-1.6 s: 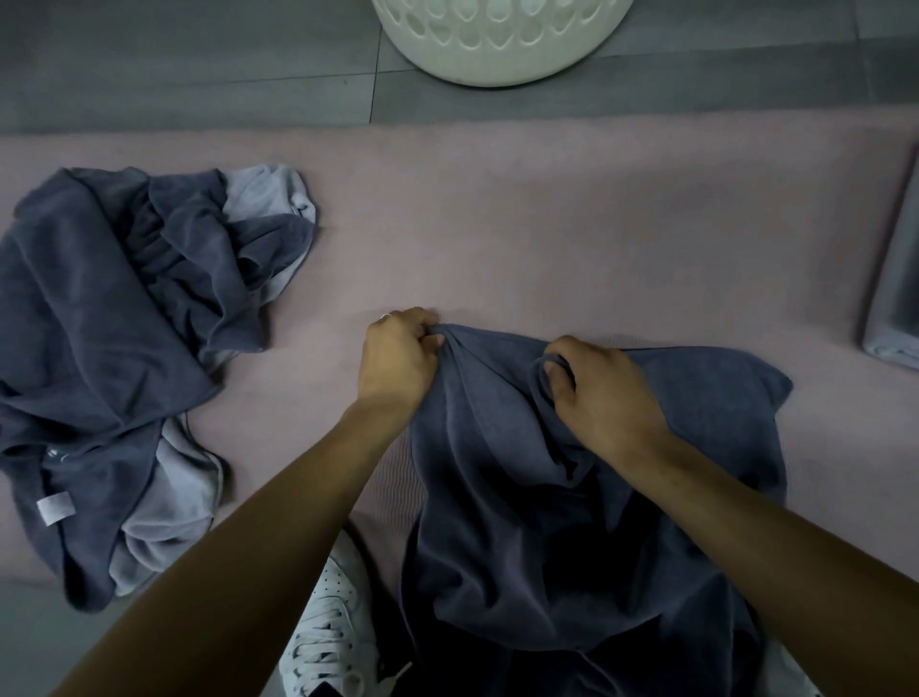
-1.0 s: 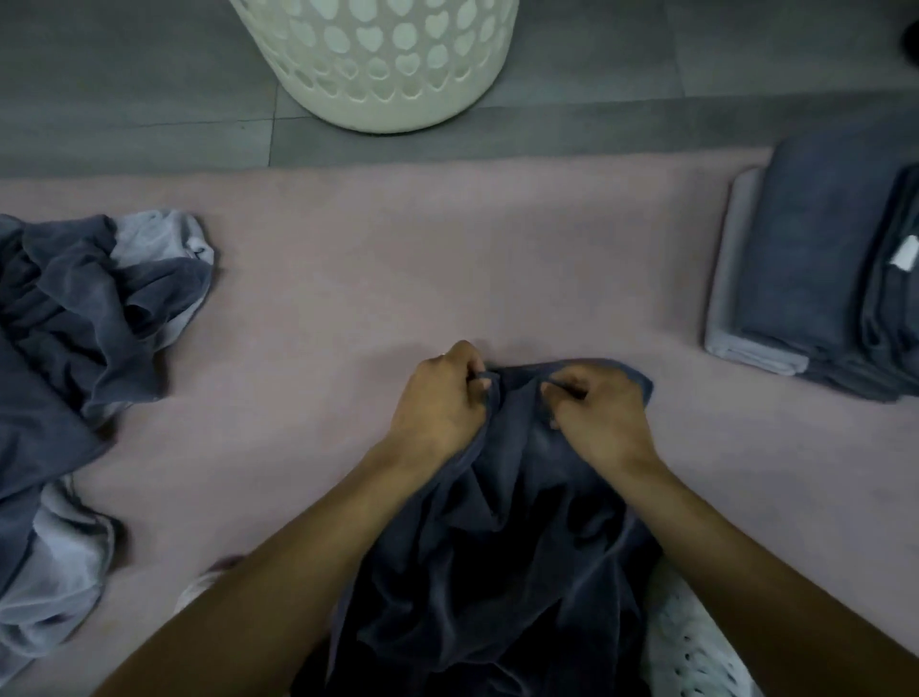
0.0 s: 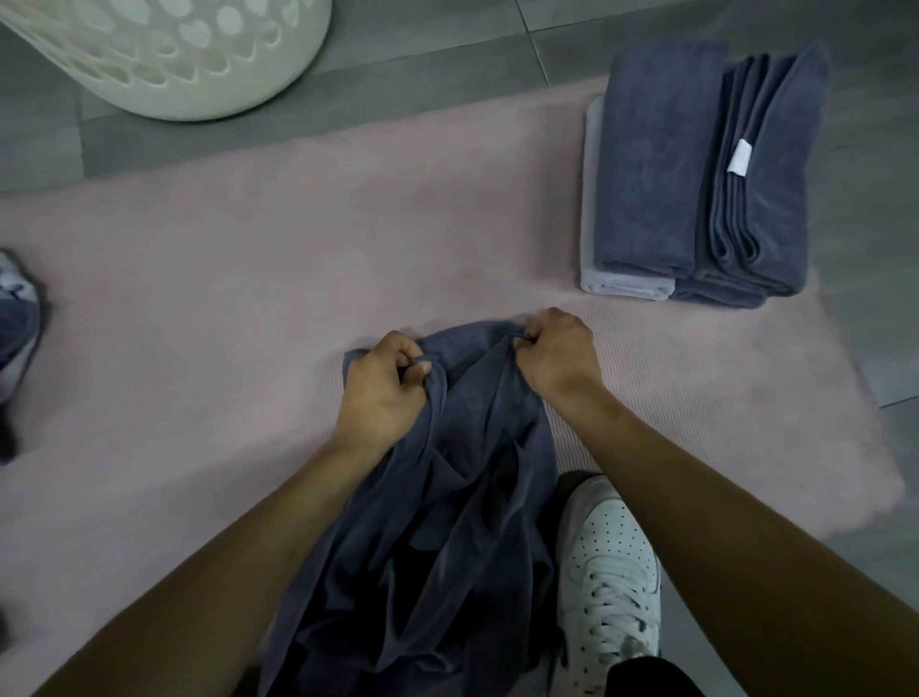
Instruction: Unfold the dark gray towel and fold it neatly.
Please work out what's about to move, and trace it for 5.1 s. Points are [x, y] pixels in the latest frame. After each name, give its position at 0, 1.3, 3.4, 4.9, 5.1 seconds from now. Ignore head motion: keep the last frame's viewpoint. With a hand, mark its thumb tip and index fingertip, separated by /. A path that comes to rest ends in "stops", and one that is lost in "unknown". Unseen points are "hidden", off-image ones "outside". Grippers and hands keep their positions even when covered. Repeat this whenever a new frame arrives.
dark gray towel with logo: [435, 517] hidden [317, 690] [386, 511] [378, 514]

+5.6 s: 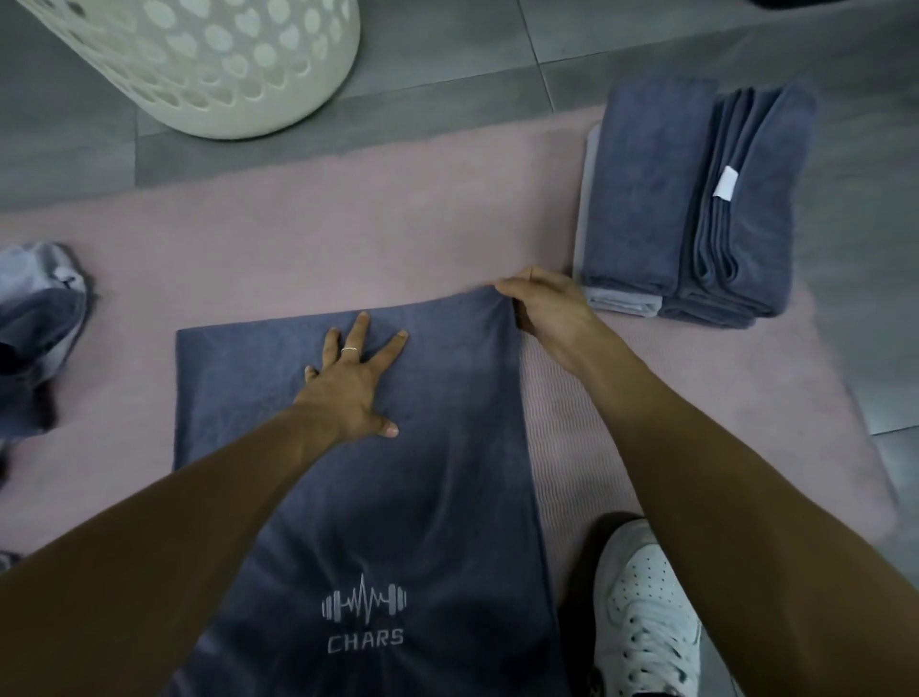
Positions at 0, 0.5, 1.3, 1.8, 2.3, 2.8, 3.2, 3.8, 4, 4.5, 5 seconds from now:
dark gray towel with logo: [366, 496] [366, 498] [347, 557] [347, 557] [359, 551] [349, 572] [346, 566] [344, 574] [350, 579] [346, 507] [314, 551]
left hand: [396, 431]/[401, 331] [395, 430]/[400, 330] [351, 580]/[378, 559] outside outside outside outside outside outside outside outside
right hand: [490, 285]/[501, 295] [520, 297]/[535, 297] [494, 600]/[497, 584] outside outside outside outside outside outside [336, 669]/[356, 682] outside

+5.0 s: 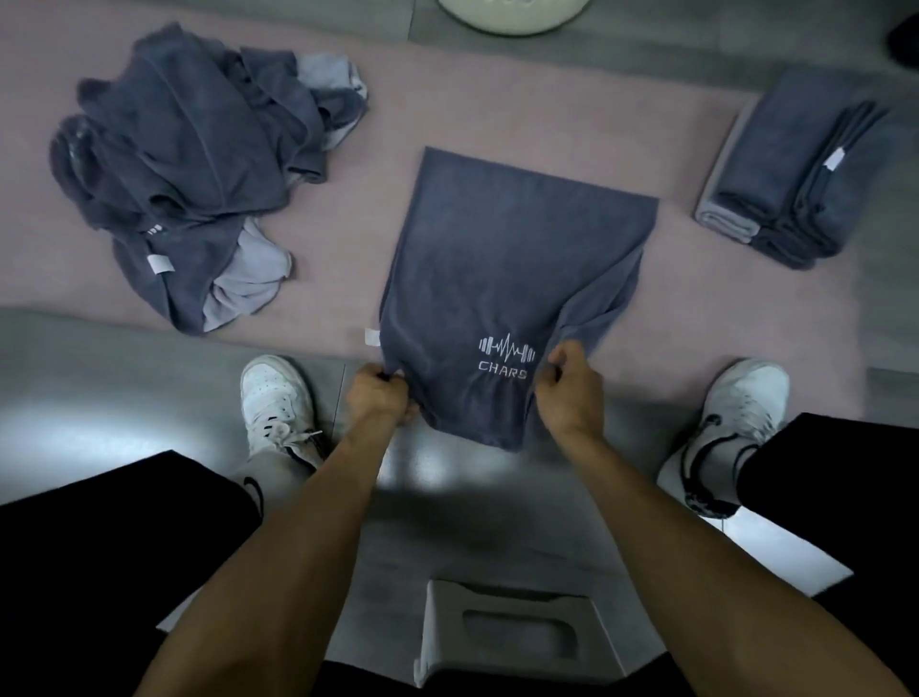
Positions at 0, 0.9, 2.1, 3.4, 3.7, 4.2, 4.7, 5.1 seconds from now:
dark gray towel with logo: [510, 287] [560, 312] [532, 310] [521, 272] [513, 283] [507, 278] [523, 269] [510, 273]
left hand: [397, 378]/[401, 384] [487, 58]/[492, 65] [391, 312]/[396, 309] [640, 242]/[637, 240] [620, 235]/[628, 238] [636, 226]/[633, 230] [622, 227]/[638, 220] [541, 249]/[545, 245]
right hand: [553, 368]/[549, 365] outside [687, 397]/[684, 389] [653, 243]/[653, 238] [657, 281]/[650, 276] [654, 287]/[647, 287] [655, 289]/[645, 299] [638, 314]/[627, 325]

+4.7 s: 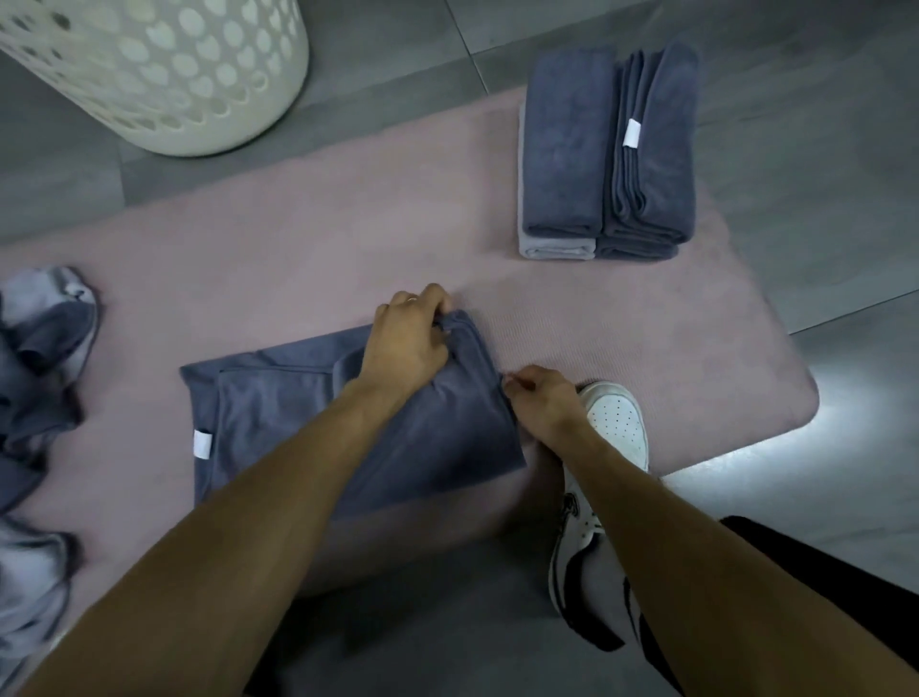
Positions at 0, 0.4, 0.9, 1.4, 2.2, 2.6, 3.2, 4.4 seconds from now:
dark gray towel with logo: [352, 417] [321, 453] [295, 475] [288, 480] outside outside outside [349, 650]
left hand: [426, 333]/[442, 313] [328, 423]/[328, 419] [297, 458]/[285, 457] [273, 489]/[258, 485] unknown
right hand: [507, 376]/[507, 385] [485, 441]/[485, 449] [454, 501]/[444, 485] [491, 474]/[463, 473] unknown

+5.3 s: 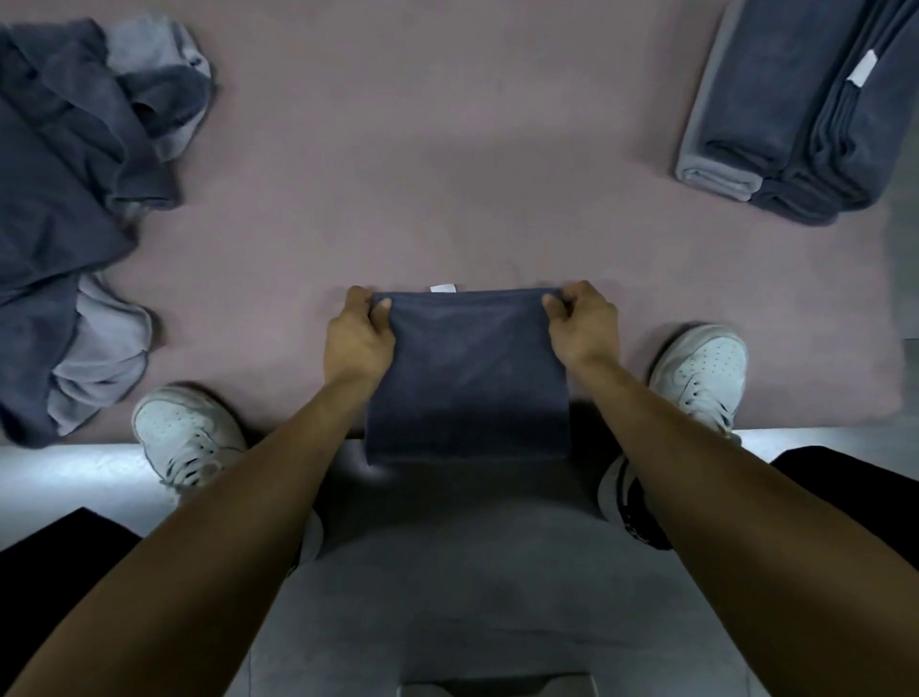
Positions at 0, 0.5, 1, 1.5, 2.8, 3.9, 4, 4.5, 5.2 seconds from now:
dark gray towel with logo: [468, 374] [466, 370] [465, 374] [465, 378] [466, 374] [463, 411] [466, 437] [465, 411] [465, 400]
left hand: [378, 301]/[372, 301] [457, 399]/[435, 344] [421, 328]/[423, 296] [446, 318]/[457, 291] [441, 390]/[414, 336] [390, 493]/[419, 444] [384, 490]/[407, 471] [369, 405]/[369, 370] [442, 411]/[434, 366]
right hand: [552, 293]/[558, 302] [489, 392]/[498, 341] [498, 343]/[506, 305] [486, 313]/[492, 304] [497, 402]/[511, 350] [536, 470]/[518, 435] [542, 487]/[527, 469] [553, 398]/[553, 377] [483, 411]/[491, 364]

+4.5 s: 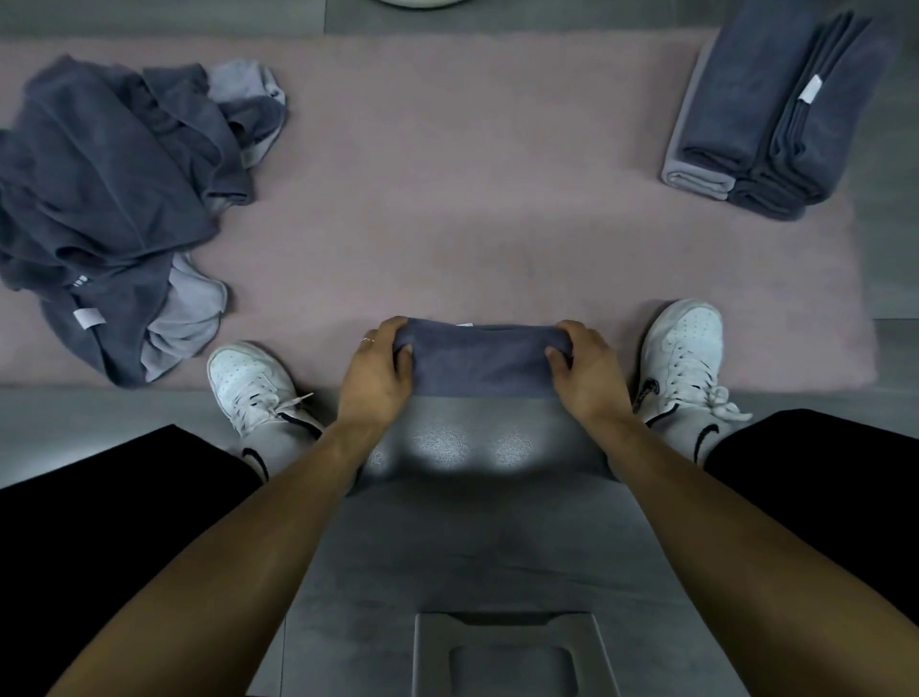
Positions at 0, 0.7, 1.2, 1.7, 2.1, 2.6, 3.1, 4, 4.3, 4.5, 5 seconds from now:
dark gray towel with logo: [481, 359] [481, 356] [484, 361] [483, 364] [481, 394] [572, 334] outside [786, 62] [780, 68] [783, 63] [790, 57]
left hand: [402, 349]/[403, 325] [462, 362]/[456, 330] [457, 363]/[472, 313] [454, 366]/[458, 322] [438, 427]/[455, 366] [524, 355]/[549, 256] outside [785, 42]/outside [776, 41]/[766, 8] [779, 43]/[746, 48] [759, 115]/[785, 53]
right hand: [555, 350]/[556, 334] [496, 364]/[504, 331] [506, 357]/[504, 328] [503, 360]/[506, 335] [528, 405]/[518, 371] [631, 345]/[606, 255] outside [803, 86]/[824, 62] [789, 89]/[829, 57] [779, 102]/[829, 65] [769, 130]/[784, 106]

